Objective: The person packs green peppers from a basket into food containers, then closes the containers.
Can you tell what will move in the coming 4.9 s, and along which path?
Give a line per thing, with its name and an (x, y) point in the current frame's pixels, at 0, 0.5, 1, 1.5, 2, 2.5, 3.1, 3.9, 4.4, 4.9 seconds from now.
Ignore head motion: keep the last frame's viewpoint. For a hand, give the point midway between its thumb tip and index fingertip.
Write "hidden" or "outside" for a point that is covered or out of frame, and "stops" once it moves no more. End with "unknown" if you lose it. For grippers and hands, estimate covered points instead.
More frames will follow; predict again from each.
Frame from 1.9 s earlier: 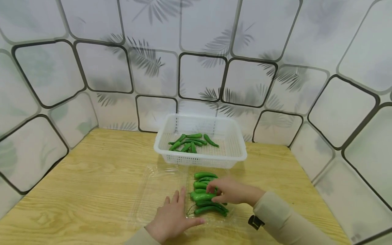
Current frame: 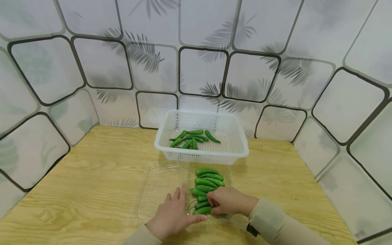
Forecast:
slender curved green pepper: (211, 137) (211, 137) (211, 137) (211, 137) (211, 137) (211, 137) (211, 137) (211, 137) (213, 142) (215, 146)
right hand: (212, 210) (209, 180) (213, 135) (217, 124) (215, 127) (212, 132) (212, 143) (213, 147) (213, 150) (219, 142)

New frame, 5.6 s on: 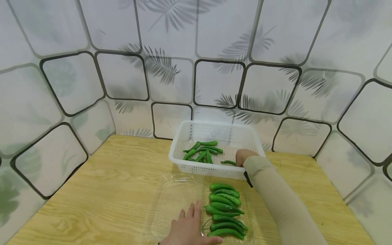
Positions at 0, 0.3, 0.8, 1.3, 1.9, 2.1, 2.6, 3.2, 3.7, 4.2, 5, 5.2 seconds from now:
slender curved green pepper: (229, 163) (229, 160) (235, 155) (235, 154) (224, 166) (221, 177) (220, 185) (220, 187) stops
right hand: (240, 164) (236, 163) (237, 157) (237, 156) (230, 171) (227, 181) (226, 188) (227, 189) (225, 184) (238, 180) stops

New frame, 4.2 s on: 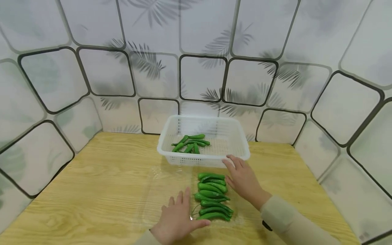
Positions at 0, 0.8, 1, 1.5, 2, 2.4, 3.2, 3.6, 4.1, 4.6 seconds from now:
green pepper: (189, 148) (189, 148) (189, 148) (189, 148) (189, 148) (189, 147) (190, 146) (187, 140) (188, 138) (195, 143)
left hand: (198, 203) (188, 164) (187, 154) (188, 154) (187, 153) (185, 154) (185, 152) (185, 142) (186, 139) (192, 146)

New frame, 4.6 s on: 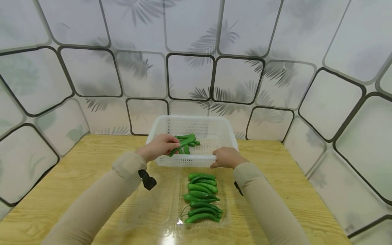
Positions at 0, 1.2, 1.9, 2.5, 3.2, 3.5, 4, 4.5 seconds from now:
green pepper: (184, 143) (208, 181) (207, 177) (208, 177) (210, 178) (210, 178) (200, 175) (200, 175)
left hand: (180, 146) (201, 181) (200, 182) (201, 181) (203, 182) (202, 182) (186, 153) (173, 142)

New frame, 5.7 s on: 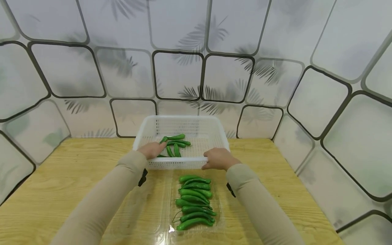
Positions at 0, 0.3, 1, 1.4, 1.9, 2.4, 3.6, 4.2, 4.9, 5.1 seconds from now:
long bright green pepper: hidden hidden hidden hidden (162, 146) (162, 141) (175, 150) (186, 167) (196, 184) (197, 187)
left hand: (163, 145) (163, 147) (162, 149) (163, 151) (163, 153) (159, 144) (172, 154) (184, 170) (190, 184) (191, 186)

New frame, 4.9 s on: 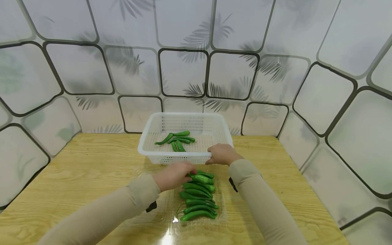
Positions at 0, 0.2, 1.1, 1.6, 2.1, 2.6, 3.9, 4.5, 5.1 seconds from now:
left hand: (194, 178) (195, 181) (195, 182) (195, 183) (195, 169) (182, 157) (182, 148) unknown

